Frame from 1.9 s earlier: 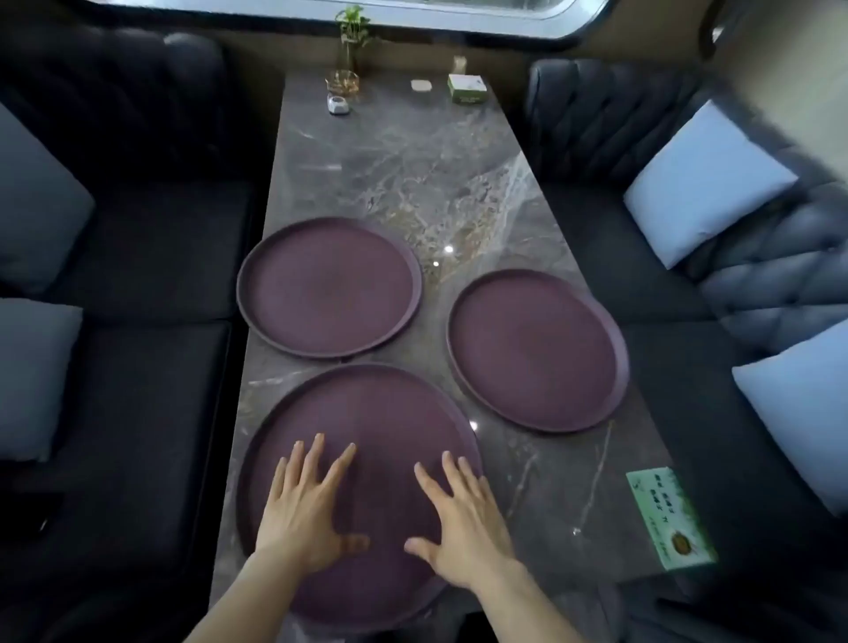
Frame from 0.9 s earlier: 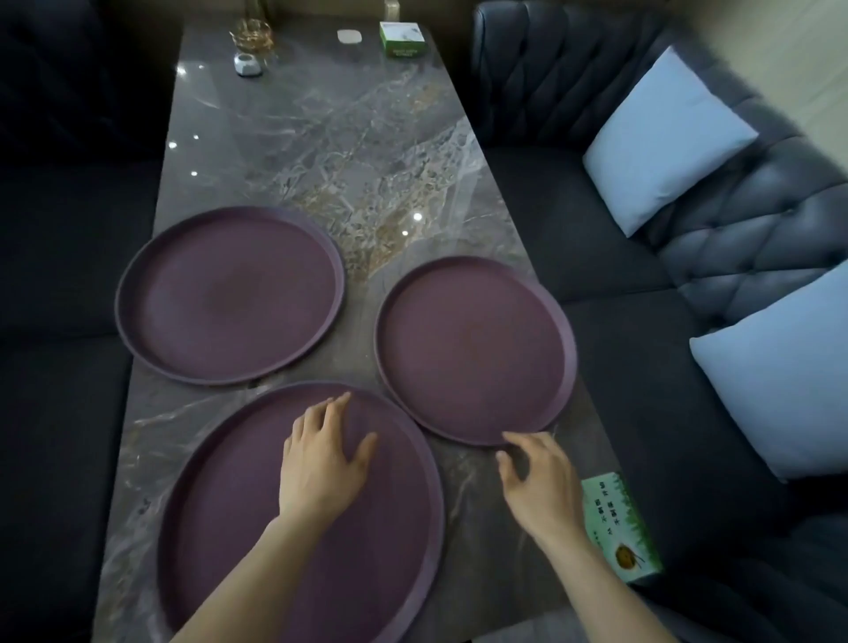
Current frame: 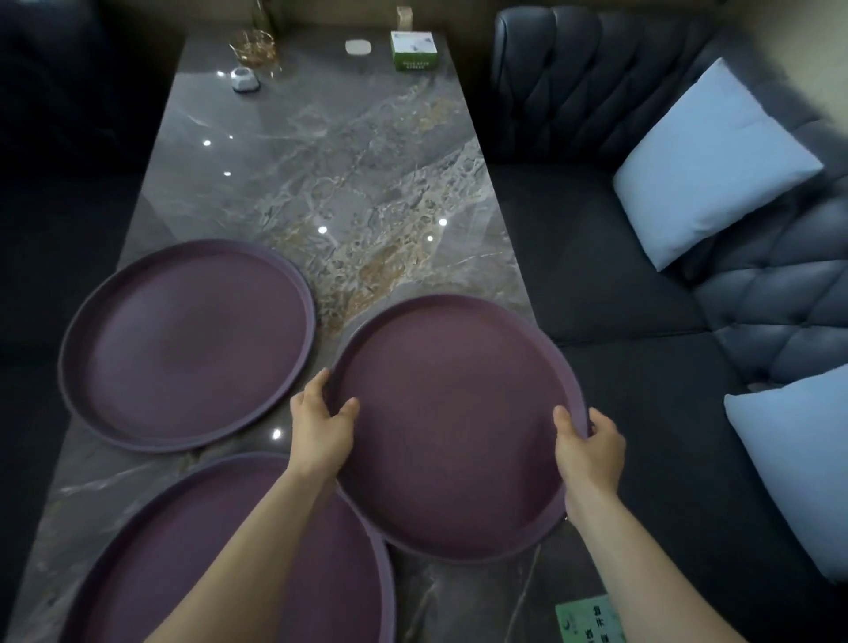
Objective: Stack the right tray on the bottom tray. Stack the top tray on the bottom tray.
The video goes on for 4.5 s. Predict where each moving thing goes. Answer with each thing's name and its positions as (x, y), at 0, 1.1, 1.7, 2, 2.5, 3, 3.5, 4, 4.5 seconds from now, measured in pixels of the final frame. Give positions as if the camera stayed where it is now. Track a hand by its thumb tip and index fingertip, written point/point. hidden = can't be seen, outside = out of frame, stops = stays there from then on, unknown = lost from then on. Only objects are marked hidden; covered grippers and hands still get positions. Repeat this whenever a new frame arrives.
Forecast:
round purple tray: (457, 427) (284, 598) (295, 596) (304, 585) (302, 539) (302, 539) (302, 539) (302, 539) hidden
round purple tray with a center stain: (188, 345) (188, 345) (188, 345) (188, 345) (188, 345) (196, 346) (178, 360) (191, 502) (224, 641)
left hand: (353, 397)/(322, 369) outside/(55, 609) outside/(56, 614) outside/(57, 612) (13, 462)/(9, 451) (81, 354)/(25, 358) (47, 361)/outside (1, 495)/outside (49, 620)/(44, 583)
right hand: (560, 408)/(585, 410) (387, 642)/(391, 607) (391, 635)/(399, 594) (382, 633)/(393, 600) (348, 417)/(368, 398) (272, 310)/(317, 269) (265, 298)/(314, 278) (337, 453)/(346, 435) (370, 592)/(384, 575)

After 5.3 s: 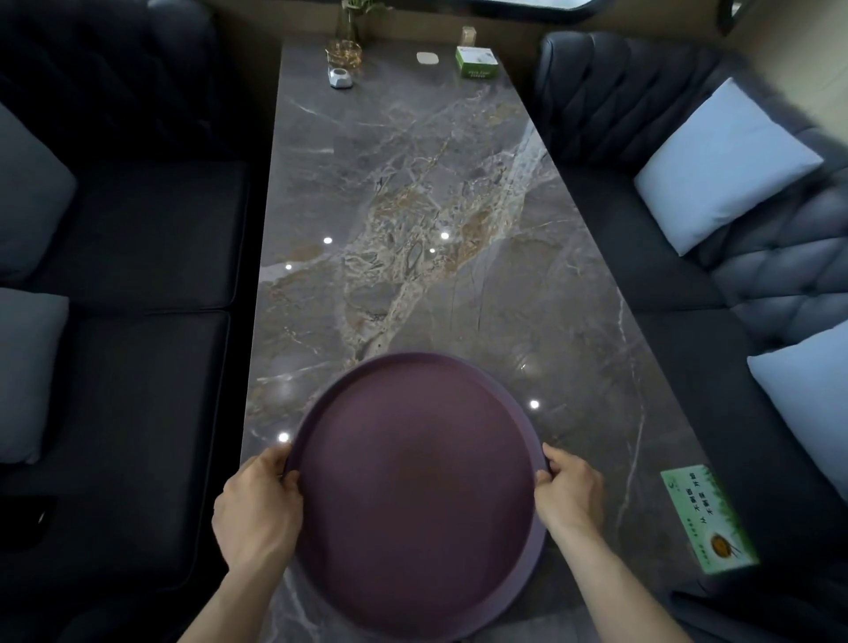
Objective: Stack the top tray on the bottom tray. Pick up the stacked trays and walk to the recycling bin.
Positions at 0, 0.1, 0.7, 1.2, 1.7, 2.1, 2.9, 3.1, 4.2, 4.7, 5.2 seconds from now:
round purple tray with a center stain: (417, 496) (417, 496) (418, 496) (417, 498) (401, 406) (339, 35) hidden hidden hidden hidden hidden
left hand: (289, 473)/(294, 452) (288, 473)/(293, 452) (289, 473)/(293, 451) (300, 467)/(285, 477) (289, 376)/(231, 357) outside unknown
right hand: (547, 472)/(548, 445) (548, 472)/(548, 445) (549, 470)/(548, 442) (536, 469)/(545, 472) (512, 365)/(548, 366) outside unknown

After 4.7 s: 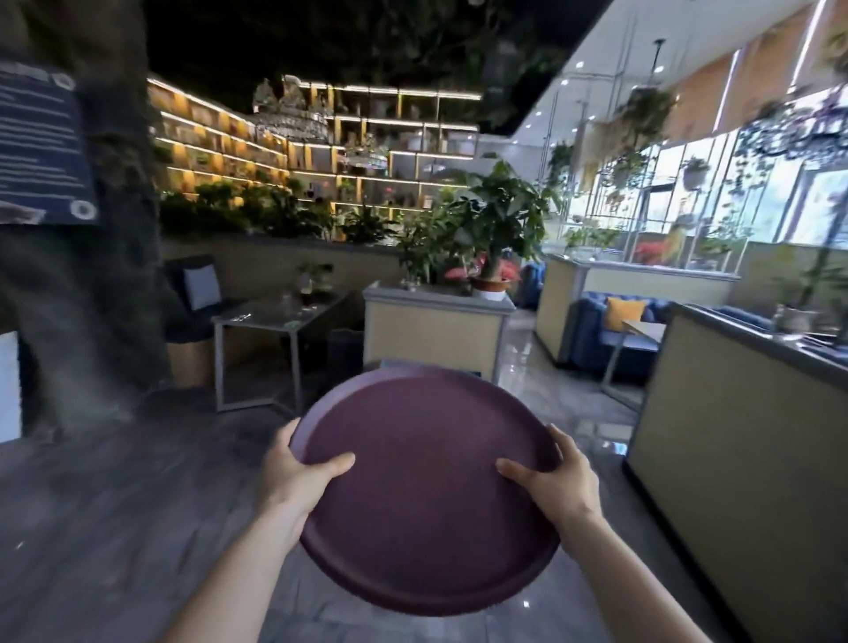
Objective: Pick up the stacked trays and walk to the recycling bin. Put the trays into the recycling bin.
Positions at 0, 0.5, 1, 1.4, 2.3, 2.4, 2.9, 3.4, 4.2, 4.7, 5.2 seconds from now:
round purple tray with a center stain: (425, 489) (438, 446) (405, 385) (413, 378) (434, 386) (433, 389) (428, 393) stops
left hand: (354, 456)/(306, 419) (387, 422)/(349, 396) (374, 369)/(348, 354) (388, 366)/(367, 353) (413, 378)/(390, 378) (411, 383)/(389, 383) (409, 389)/(390, 390) stops
right hand: (497, 464)/(545, 427) (491, 431)/(532, 408) (441, 378)/(475, 367) (444, 378)/(468, 380) (456, 385)/(473, 388) (455, 388)/(472, 389) (450, 392)/(470, 390) (449, 394)/(468, 392) stops

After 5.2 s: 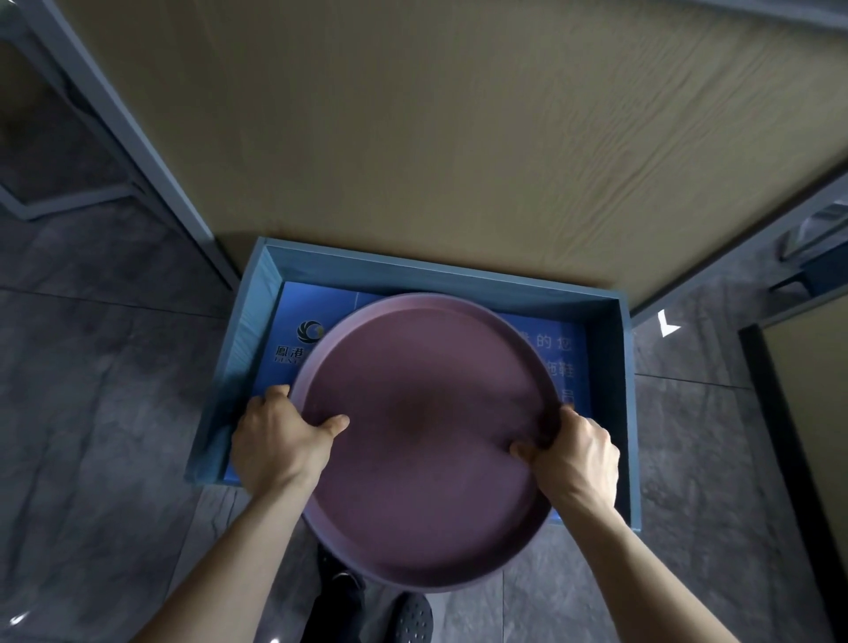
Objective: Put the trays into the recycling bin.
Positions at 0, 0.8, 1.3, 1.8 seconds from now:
left hand: (352, 419)/(290, 404) (351, 419)/(290, 408) (378, 440)/(309, 375) (426, 490)/(390, 378)
right hand: (512, 444)/(556, 429) (514, 443)/(558, 427) (460, 482)/(500, 377) (447, 503)/(483, 388)

